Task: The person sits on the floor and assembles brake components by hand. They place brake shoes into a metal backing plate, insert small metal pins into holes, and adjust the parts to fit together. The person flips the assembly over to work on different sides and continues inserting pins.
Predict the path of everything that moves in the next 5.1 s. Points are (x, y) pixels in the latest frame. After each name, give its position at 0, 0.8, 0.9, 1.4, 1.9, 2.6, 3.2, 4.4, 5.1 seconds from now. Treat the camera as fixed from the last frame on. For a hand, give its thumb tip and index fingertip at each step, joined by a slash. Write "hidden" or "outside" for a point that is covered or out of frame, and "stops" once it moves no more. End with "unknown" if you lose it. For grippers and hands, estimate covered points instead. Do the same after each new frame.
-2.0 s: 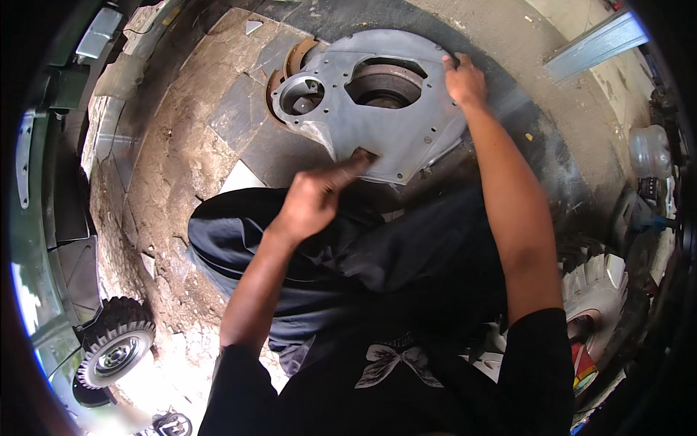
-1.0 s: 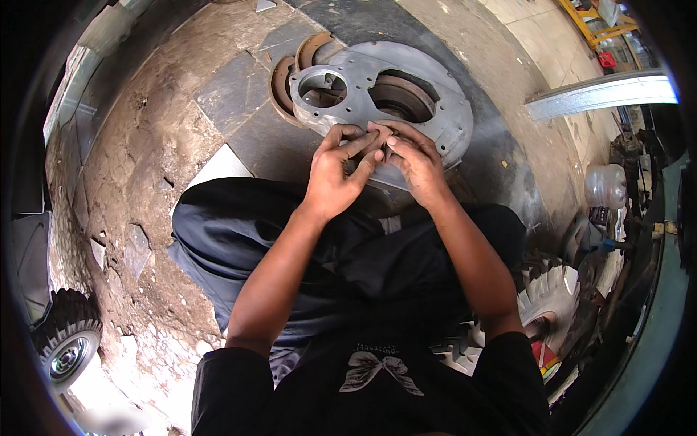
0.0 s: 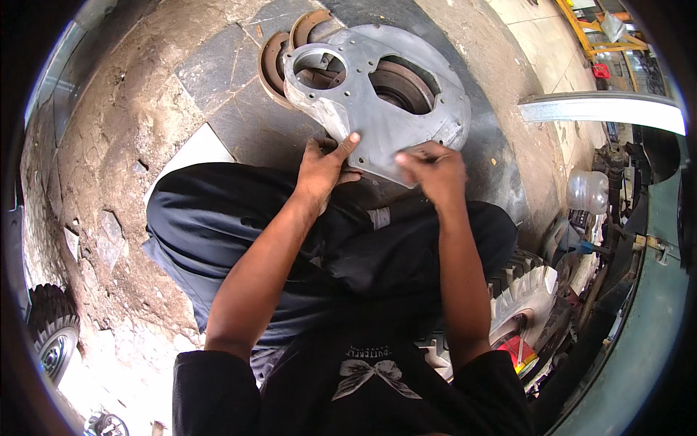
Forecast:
small reddish-brown sandpaper piece: (419, 159) (429, 151) (443, 147) (382, 159) (440, 218) (440, 201) (449, 178) (423, 178) (424, 163)
left hand: (361, 132)/(337, 139) (356, 133)/(338, 138) (359, 133)/(341, 137) (359, 134)/(347, 145) (425, 217)/(430, 199) (431, 204)/(448, 190) (439, 187)/(450, 171) (435, 130)/(406, 124) (436, 127)/(406, 121)
right hand: (399, 155)/(405, 154) (403, 144)/(424, 150) (414, 141)/(431, 147) (372, 145)/(391, 147) (443, 219)/(442, 203) (444, 201)/(444, 185) (448, 183)/(441, 172) (424, 182)/(424, 174) (431, 172)/(428, 161)

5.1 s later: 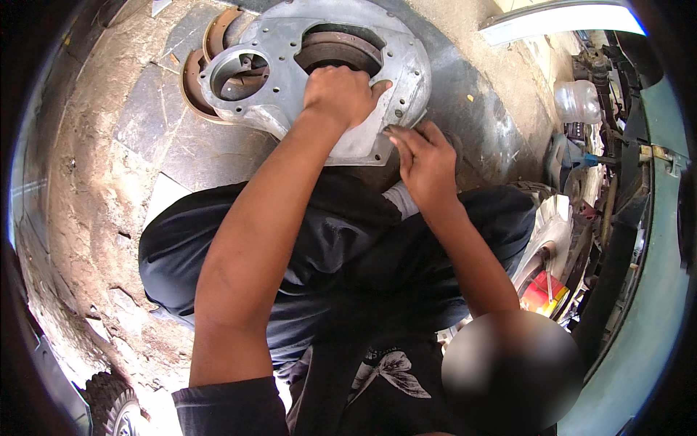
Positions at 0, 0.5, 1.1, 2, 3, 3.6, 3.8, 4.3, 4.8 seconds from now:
small reddish-brown sandpaper piece: (390, 132) (392, 144) (405, 143) (400, 151) (399, 152) (404, 109) (407, 108) (427, 103) (413, 117)
left hand: (391, 86)/(357, 90) (391, 87)/(358, 92) (392, 86)/(359, 91) (390, 85)/(359, 93) (367, 84)/(352, 83) (349, 75)/(341, 58) (357, 80)/(347, 62) (379, 95)/(372, 75) (375, 94)/(370, 74)
right hand: (400, 139)/(394, 128) (394, 152)/(392, 139) (401, 143)/(400, 137) (384, 143)/(391, 151) (390, 136)/(395, 146) (385, 107)/(399, 111) (390, 102)/(405, 108) (411, 98)/(421, 108) (404, 101)/(416, 109)

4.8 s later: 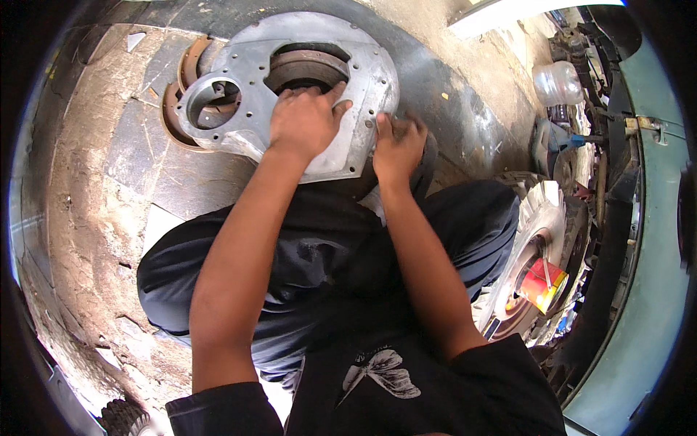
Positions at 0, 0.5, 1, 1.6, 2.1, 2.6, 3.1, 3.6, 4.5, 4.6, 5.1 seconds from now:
grey metal plate with holes: (294, 97) (302, 92) (305, 92) (296, 94) (301, 92) (307, 89) (301, 91) (308, 95) stops
small reddish-brown sandpaper piece: (392, 122) (409, 82) (397, 72) (382, 92) (391, 64) (373, 40) (363, 52) (353, 72) (316, 119) stops
left hand: (350, 104)/(344, 84) (351, 105)/(348, 84) (341, 98)/(332, 83) (332, 97)/(319, 101) (338, 99)/(324, 105) (334, 95)/(319, 105) (332, 98)/(318, 103) (312, 89)/(317, 76) (308, 123)/(302, 105) (307, 120)/(302, 104) (303, 116)/(305, 111)
right hand: (381, 107)/(394, 114) (394, 80)/(404, 91) (380, 73)/(394, 80) (370, 85)/(381, 84) (375, 60)/(385, 64) (360, 42)/(372, 46) (354, 49)/(368, 51) (345, 74)/(356, 69) (327, 119)/(320, 107) (328, 119)/(321, 107) (331, 117)/(331, 100)

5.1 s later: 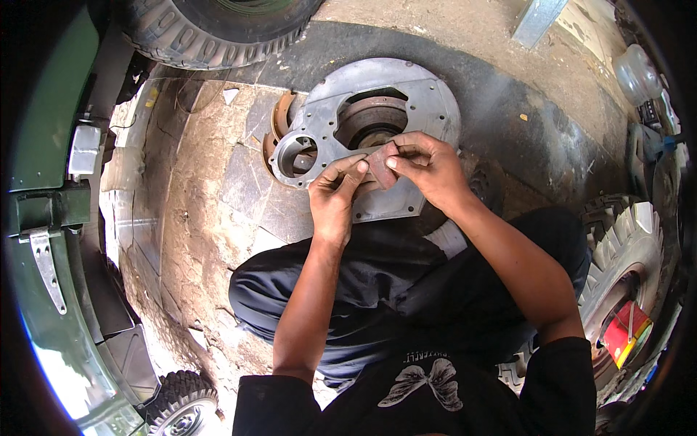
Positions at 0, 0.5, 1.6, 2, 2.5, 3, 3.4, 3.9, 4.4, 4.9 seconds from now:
small reddish-brown sandpaper piece: (380, 165) (377, 170) (410, 136) (380, 163) (389, 127) (389, 136) (349, 184) (348, 186) (347, 194) (341, 198)
left hand: (361, 165)/(365, 159) (364, 168)/(365, 163) (395, 185)/(357, 153) (387, 184)/(353, 153) (322, 194)/(312, 175) (320, 184)/(317, 170) (327, 182)/(335, 177) (331, 193)/(331, 187) (335, 200)/(327, 178) (334, 199)/(338, 187)
right hand: (388, 162)/(388, 146) (379, 176)/(379, 165) (413, 149)/(396, 139) (397, 166)/(380, 158) (387, 119)/(383, 110) (374, 131)/(367, 133) (351, 165)/(346, 168) (357, 163)/(354, 159) (360, 188)/(352, 177) (359, 191)/(349, 186)

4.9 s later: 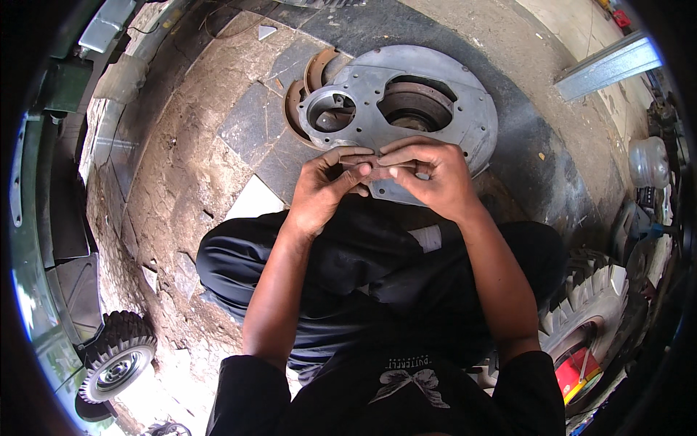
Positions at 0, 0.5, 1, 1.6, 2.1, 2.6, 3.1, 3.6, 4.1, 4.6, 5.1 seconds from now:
grey metal plate with holes: (400, 130) (400, 130) (400, 130) (400, 130) (400, 130) (400, 130) (413, 123) stops
small reddish-brown sandpaper piece: (372, 168) (381, 182) (379, 189) (374, 195) (390, 153) (417, 146) (389, 150) (367, 129) (361, 125) (381, 139) (389, 148)
left hand: (366, 166)/(370, 156) (370, 173)/(372, 167) (374, 183)/(376, 173) (378, 188)/(374, 183) (381, 173)/(372, 159) (386, 159)/(378, 154) (325, 103)/(309, 108) (317, 94)/(316, 102) (315, 95)/(316, 106) stops
right hand: (394, 167)/(385, 159) (392, 167)/(391, 162) (388, 179)/(387, 169) (390, 193)/(389, 179) (389, 158)/(385, 144) (416, 134)/(408, 125) (385, 155)/(380, 148) (364, 134)/(368, 128) (362, 133)/(362, 126) (374, 143)/(377, 136) (381, 151)/(384, 143)

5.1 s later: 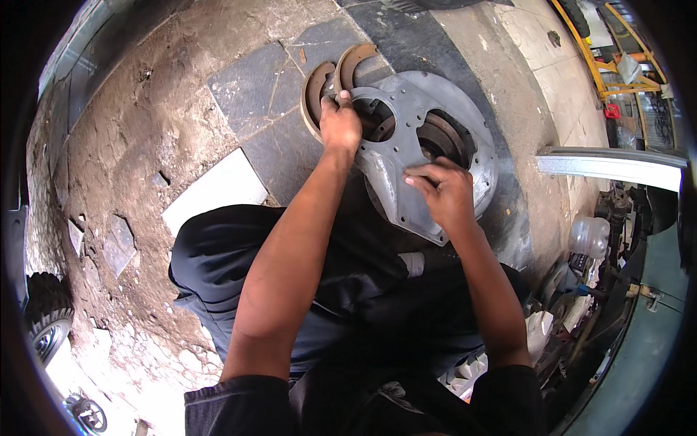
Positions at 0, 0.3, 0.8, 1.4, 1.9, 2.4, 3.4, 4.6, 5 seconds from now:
small reddish-brown sandpaper piece: (412, 174) (403, 162) (417, 173) (381, 146) (379, 147) (377, 149) (380, 150) (358, 136) (358, 112)
left hand: (341, 90)/(334, 99) (341, 89)/(338, 98) (342, 89)/(338, 97) (340, 90)/(339, 97) (340, 89)/(342, 97) (342, 88)/(346, 95) (339, 82)/(354, 95) (347, 87)/(353, 102) (351, 85)/(353, 101)
right hand: (403, 175)/(406, 167) (397, 167)/(399, 159) (408, 173)/(410, 163) (388, 156)/(389, 146) (386, 155)/(386, 147) (380, 156)/(381, 148) (373, 153)/(375, 145) (354, 134)/(359, 128) (355, 115)/(362, 112)

